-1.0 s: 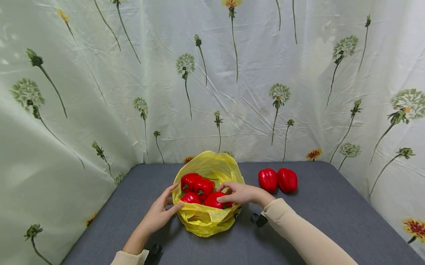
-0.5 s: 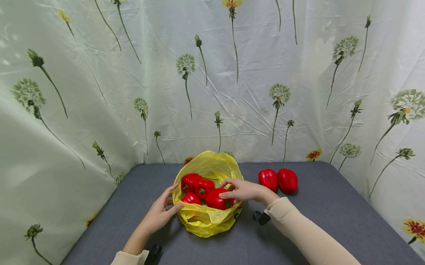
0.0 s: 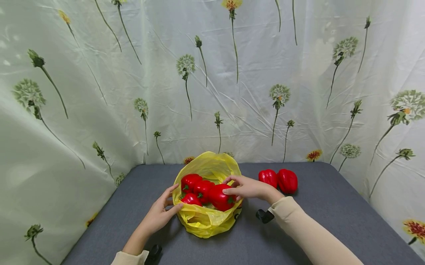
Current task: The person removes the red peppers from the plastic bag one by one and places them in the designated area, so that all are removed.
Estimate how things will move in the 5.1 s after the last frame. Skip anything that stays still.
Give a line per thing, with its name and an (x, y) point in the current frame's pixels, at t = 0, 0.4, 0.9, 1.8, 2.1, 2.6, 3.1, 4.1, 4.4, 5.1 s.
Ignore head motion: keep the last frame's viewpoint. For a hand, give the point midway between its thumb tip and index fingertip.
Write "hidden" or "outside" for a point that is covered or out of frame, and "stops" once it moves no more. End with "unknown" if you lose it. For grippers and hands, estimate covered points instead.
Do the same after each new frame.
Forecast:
red bell pepper: (222, 197) (225, 192) (230, 185) (254, 173) (260, 170) (270, 167) (280, 166) (296, 166) (301, 168) (307, 173)
right hand: (222, 191) (225, 186) (231, 179) (257, 168) (264, 166) (274, 163) (286, 163) (303, 163) (309, 165) (315, 171)

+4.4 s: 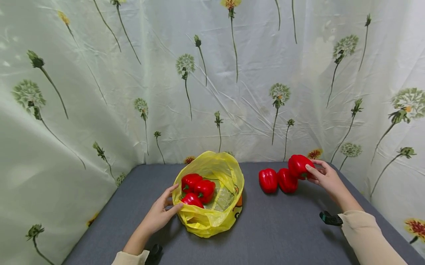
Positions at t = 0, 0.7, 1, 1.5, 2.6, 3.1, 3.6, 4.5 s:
red bell pepper: (301, 167) (307, 172) (308, 173) (310, 176) (308, 181) stops
right hand: (309, 165) (315, 170) (316, 171) (318, 174) stops

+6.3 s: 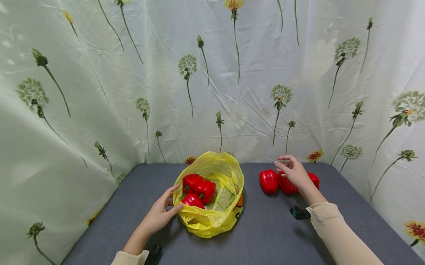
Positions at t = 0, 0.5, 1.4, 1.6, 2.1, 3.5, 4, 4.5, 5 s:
right hand: (275, 161) (251, 165) (222, 169) (214, 173) (203, 184) (190, 201) stops

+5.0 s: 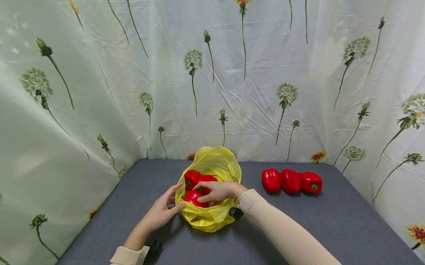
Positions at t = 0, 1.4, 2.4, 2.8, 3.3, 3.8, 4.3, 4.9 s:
red bell pepper: (195, 199) (200, 191) (208, 185) (210, 185) (215, 179) (225, 179) (232, 180) (244, 184)
right hand: (193, 199) (200, 187) (209, 179) (212, 179) (219, 175) (229, 174) (237, 176) (249, 180)

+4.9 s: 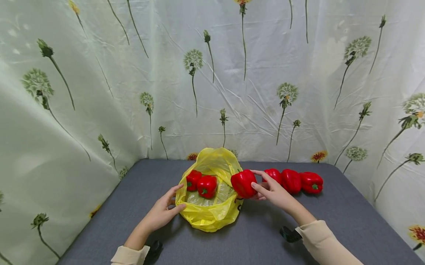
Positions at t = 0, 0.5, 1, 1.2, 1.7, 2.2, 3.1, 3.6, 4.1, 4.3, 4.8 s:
red bell pepper: (244, 184) (251, 190) (257, 196) (259, 196) (268, 200) (275, 202) (280, 203) stops
right hand: (249, 180) (256, 186) (262, 192) (265, 192) (274, 197) (281, 197) (286, 197) (284, 197) stops

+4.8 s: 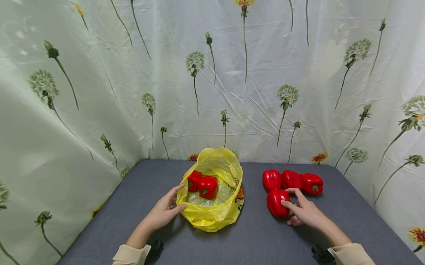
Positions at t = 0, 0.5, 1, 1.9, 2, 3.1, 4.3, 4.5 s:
right hand: (283, 198) (282, 199) (281, 199) (289, 185) (288, 183) (246, 163) (212, 166) (210, 168)

